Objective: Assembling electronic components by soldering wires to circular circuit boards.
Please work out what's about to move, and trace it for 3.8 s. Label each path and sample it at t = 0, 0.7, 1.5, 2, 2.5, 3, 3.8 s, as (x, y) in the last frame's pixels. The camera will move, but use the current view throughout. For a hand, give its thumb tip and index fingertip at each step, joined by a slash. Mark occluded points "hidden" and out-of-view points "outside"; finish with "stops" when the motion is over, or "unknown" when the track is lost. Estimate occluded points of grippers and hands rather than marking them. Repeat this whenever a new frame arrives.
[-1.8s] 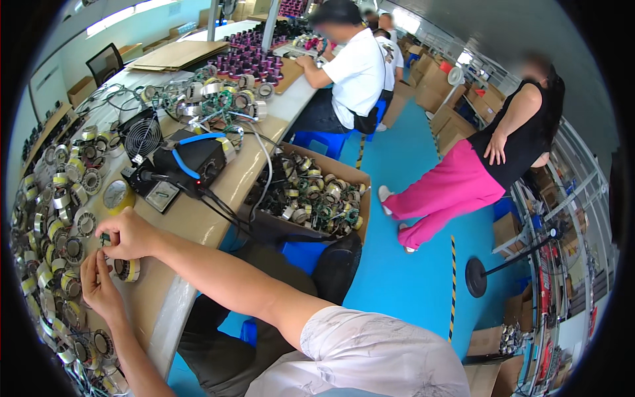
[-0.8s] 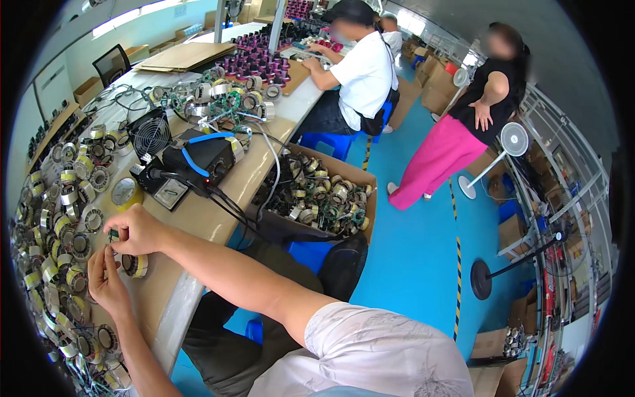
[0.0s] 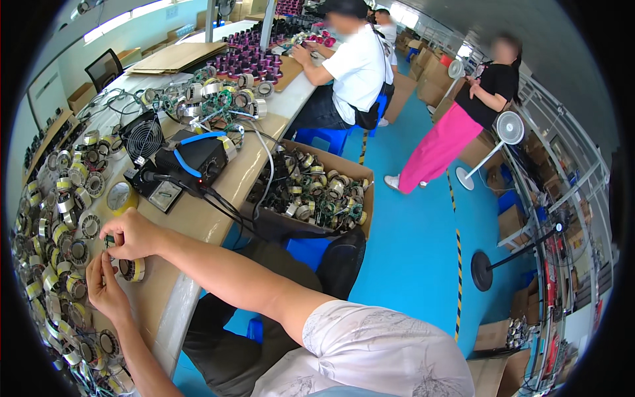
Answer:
right hand: (113, 254)/(107, 238) (113, 253)/(107, 237) (107, 244)/(107, 240) (107, 244)/(108, 239) (108, 243)/(113, 238) (107, 244)/(109, 237) (106, 219)/(114, 217)

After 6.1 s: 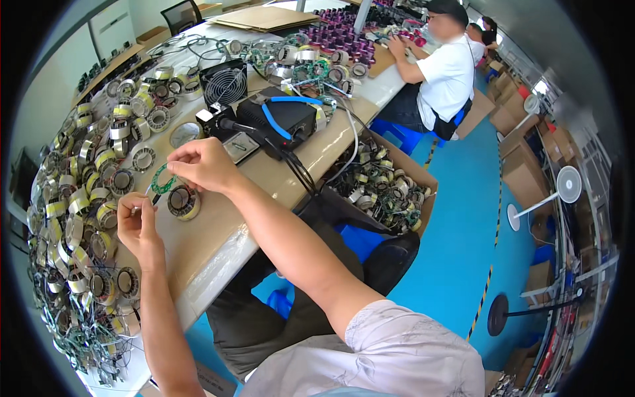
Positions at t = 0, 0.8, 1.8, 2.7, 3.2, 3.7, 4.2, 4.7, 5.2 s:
black soldering iron: (248, 132) (248, 132) (270, 124) (244, 179) (242, 182) (242, 182) (241, 181) (238, 165) (194, 179)
left hand: (145, 200)/(143, 204) (159, 199)/(156, 200) (163, 197)/(160, 199) stops
right hand: (170, 167)/(171, 164) (174, 165)/(173, 162) (265, 122)/(263, 123) (259, 169)/(241, 168) (254, 170)/(239, 171) unknown

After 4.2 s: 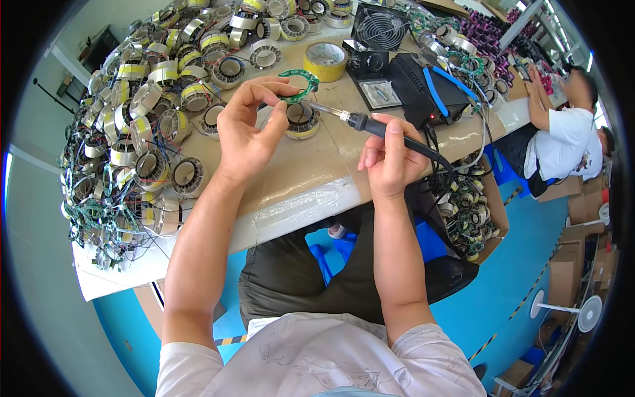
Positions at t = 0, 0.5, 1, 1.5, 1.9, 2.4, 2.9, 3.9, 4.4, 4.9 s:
black soldering iron: (381, 129) (379, 110) (331, 101) (302, 109) (345, 108) (393, 109) (387, 117) (388, 117) (387, 116) hidden
right hand: (392, 123)/(378, 117) (368, 100)/(368, 85) (315, 93)/(308, 77) (298, 111)/(284, 100) (328, 103)/(324, 83) (412, 114)/(398, 95) (404, 116)/(389, 105) stops

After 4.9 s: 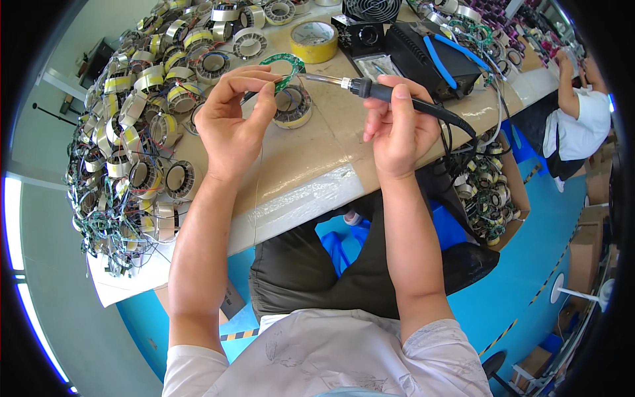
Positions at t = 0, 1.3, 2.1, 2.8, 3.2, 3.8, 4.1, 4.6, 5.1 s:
green ring-shaped circuit board: hidden (282, 70) (286, 72) outside hidden hidden hidden hidden hidden
yellow-taped motor stator: (291, 106) (291, 106) (289, 103) outside hidden hidden hidden hidden hidden
black soldering iron: hidden (406, 82) (404, 58) stops

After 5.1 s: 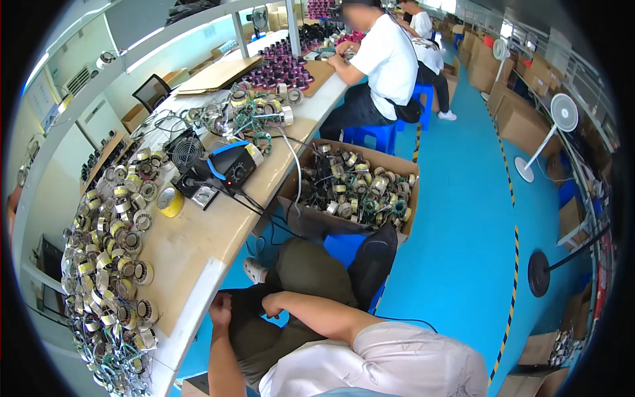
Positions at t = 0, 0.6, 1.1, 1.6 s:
left hand: (230, 297)/(231, 301) (265, 308)/(262, 307) (271, 298)/(265, 304) (274, 319)/(271, 321)
right hand: (270, 319)/(276, 317) (251, 296)/(251, 297) (258, 285)/(257, 286) (256, 280)/(255, 277)

